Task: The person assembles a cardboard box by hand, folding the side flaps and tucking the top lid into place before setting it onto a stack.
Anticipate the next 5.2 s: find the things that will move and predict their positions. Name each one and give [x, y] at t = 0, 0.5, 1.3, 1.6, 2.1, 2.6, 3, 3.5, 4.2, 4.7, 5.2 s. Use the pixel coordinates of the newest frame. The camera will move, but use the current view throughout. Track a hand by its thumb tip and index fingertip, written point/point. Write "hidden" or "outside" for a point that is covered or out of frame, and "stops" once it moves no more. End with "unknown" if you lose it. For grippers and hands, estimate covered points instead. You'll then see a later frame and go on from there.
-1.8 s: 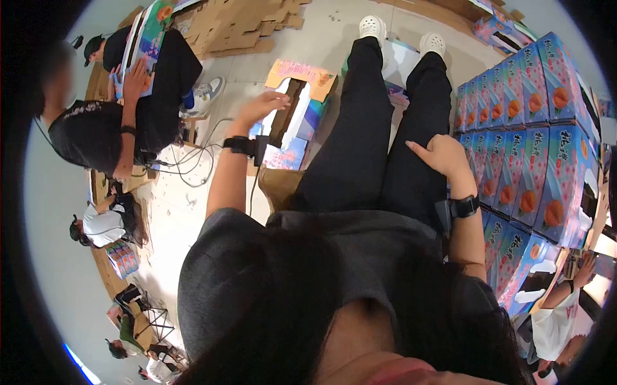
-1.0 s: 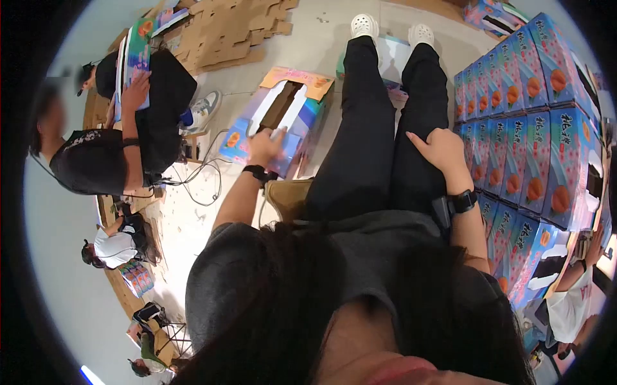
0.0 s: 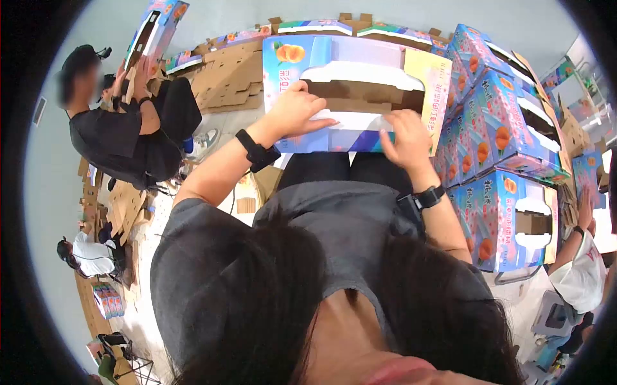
blue peach-print cardboard box: [357, 94] [354, 95] [342, 110] [343, 107] [343, 120] [348, 120] [354, 119] [347, 125] [359, 122] [348, 113] [337, 100]
left hand: [332, 123]/[314, 113] [346, 116]/[337, 106] [351, 180]/[350, 141] [330, 189]/[339, 146] [312, 159]/[300, 110] [313, 144]/[299, 98] [211, 131]/[174, 81] [269, 166]/[262, 116] [293, 165]/[275, 106] [302, 130]/[280, 98] [284, 98]/[284, 99]
right hand: [383, 129]/[388, 117] [368, 118]/[380, 113] [436, 92]/[435, 76] [437, 110]/[439, 99] [435, 134]/[453, 131] [425, 156]/[444, 120] [438, 164]/[450, 123] [438, 169]/[456, 126] [353, 160]/[353, 77] [361, 99]/[377, 44] [318, 165]/[330, 117]

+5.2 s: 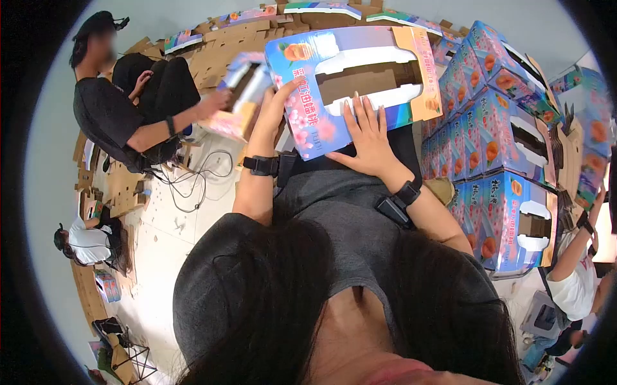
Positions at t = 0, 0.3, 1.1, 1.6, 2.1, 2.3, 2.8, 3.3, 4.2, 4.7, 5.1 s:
blue peach-print cardboard box: [355, 87] [354, 85] [359, 89] [377, 64] [526, 124] [530, 128] [520, 119] [525, 122] stops
blue peach-print cardboard box: [239, 94] [239, 94] [239, 94] [239, 94] [239, 94] [239, 94] [239, 94] [239, 94] [239, 94] [284, 67] [285, 50]
left hand: [298, 80]/[295, 81] [295, 82]/[288, 85] [258, 81]/[283, 84] [235, 97]/[269, 95] [241, 98]/[264, 109] [244, 99]/[264, 114] [255, 101]/[267, 120] [276, 108]/[276, 128] [268, 156]/[258, 141] [279, 158]/[263, 130] [281, 140]/[263, 124]
right hand: [331, 153]/[346, 104] [331, 151]/[346, 99] [328, 109]/[341, 119] [380, 107]/[400, 114] [550, 119]/[550, 136] [542, 124]/[545, 138] [530, 110]/[533, 122] [507, 112]/[509, 107] [380, 120]/[406, 129] [377, 113]/[402, 121] [376, 113]/[398, 123]

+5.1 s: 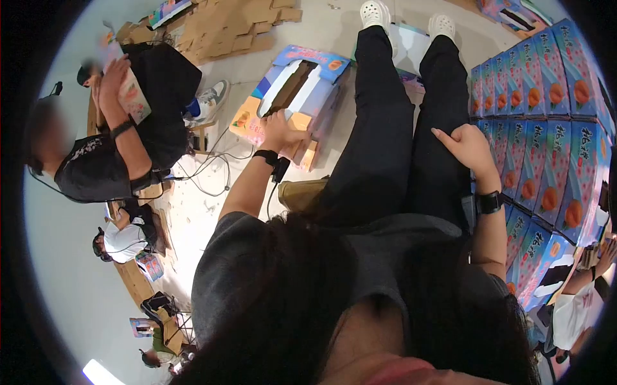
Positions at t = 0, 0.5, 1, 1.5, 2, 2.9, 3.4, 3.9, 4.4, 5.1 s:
blue peach-print cardboard box: [291, 96] [257, 81] [429, 193] [443, 148] [432, 119] [459, 155] [457, 75] [513, 111] [516, 107] [502, 95]
left hand: [307, 134]/[282, 112] [289, 127]/[249, 100] [347, 224]/[376, 193] [379, 220]/[386, 167] [432, 156]/[411, 126] [372, 273]/[359, 282] [317, 250]/[235, 270] [411, 218]/[379, 137] [439, 214]/[411, 128] [429, 197]/[402, 115]
right hand: [436, 132]/[461, 148] [443, 145]/[463, 158] [487, 257]/[496, 262] [463, 187]/[479, 182] [456, 168]/[474, 155] [456, 210]/[478, 213] [456, 186]/[465, 178] [489, 170]/[471, 164] [502, 173]/[476, 157] [468, 193]/[489, 166]

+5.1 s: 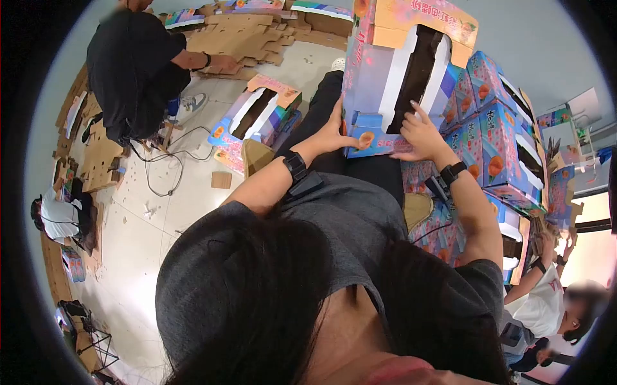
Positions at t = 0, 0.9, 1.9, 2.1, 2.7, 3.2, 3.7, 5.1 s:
blue peach-print cardboard box: [407, 77] [539, 132] [509, 245] [508, 241] stops
left hand: [363, 146]/[345, 92] [327, 99]/[336, 93] [335, 99]/[349, 112] [337, 101]/[349, 115] [341, 104]/[351, 117] [342, 105]/[352, 115] [362, 103]/[383, 110] [266, 140]/[248, 118]
right hand: [394, 149]/[407, 130] [508, 179]/[539, 177] [514, 242]/[515, 263] [514, 236]/[516, 259] [513, 236]/[518, 249] [464, 251]/[474, 254] [333, 101]/[334, 91] [378, 106]/[380, 102]

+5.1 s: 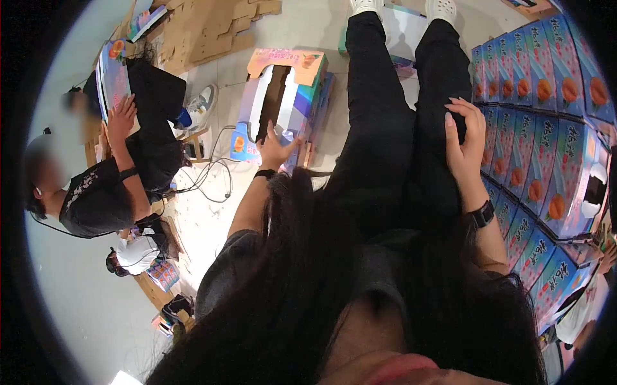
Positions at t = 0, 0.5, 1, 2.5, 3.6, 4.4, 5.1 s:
blue peach-print cardboard box: [280, 106] [262, 105] [238, 165] [436, 236] [435, 221] [463, 241] [483, 216]
left hand: [300, 141]/[266, 119] [242, 128]/[249, 140] [187, 220]/[202, 192] [381, 247]/[364, 242] [326, 309]/[275, 337] [368, 269]/[289, 239] [392, 269]/[364, 251]
right hand: [448, 117]/[451, 107] [460, 129]/[463, 124] [437, 266]/[449, 271] [449, 244]/[465, 242] [569, 267]/[569, 240] [587, 241]/[585, 216] [586, 224]/[582, 203]

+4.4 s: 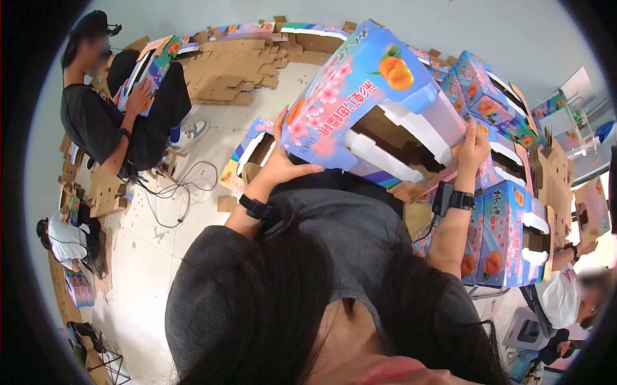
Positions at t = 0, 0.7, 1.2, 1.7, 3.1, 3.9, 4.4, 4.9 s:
blue peach-print cardboard box: [376, 116] [385, 114] [378, 118] [372, 115] [375, 114] [392, 124] [399, 128] [391, 134]
left hand: [321, 170]/[286, 107] [339, 171]/[325, 113] [326, 174]/[305, 119] [329, 179]/[295, 116] [321, 163]/[295, 124] [331, 188]/[307, 130] [335, 194]/[314, 146] [328, 182]/[312, 139]
right hand: [471, 121]/[466, 121] [475, 129]/[468, 129] [477, 136]/[474, 132] [429, 131]/[461, 97] [408, 149]/[419, 144] [367, 146]/[373, 140] [354, 136]/[363, 134] [342, 151]/[357, 148]

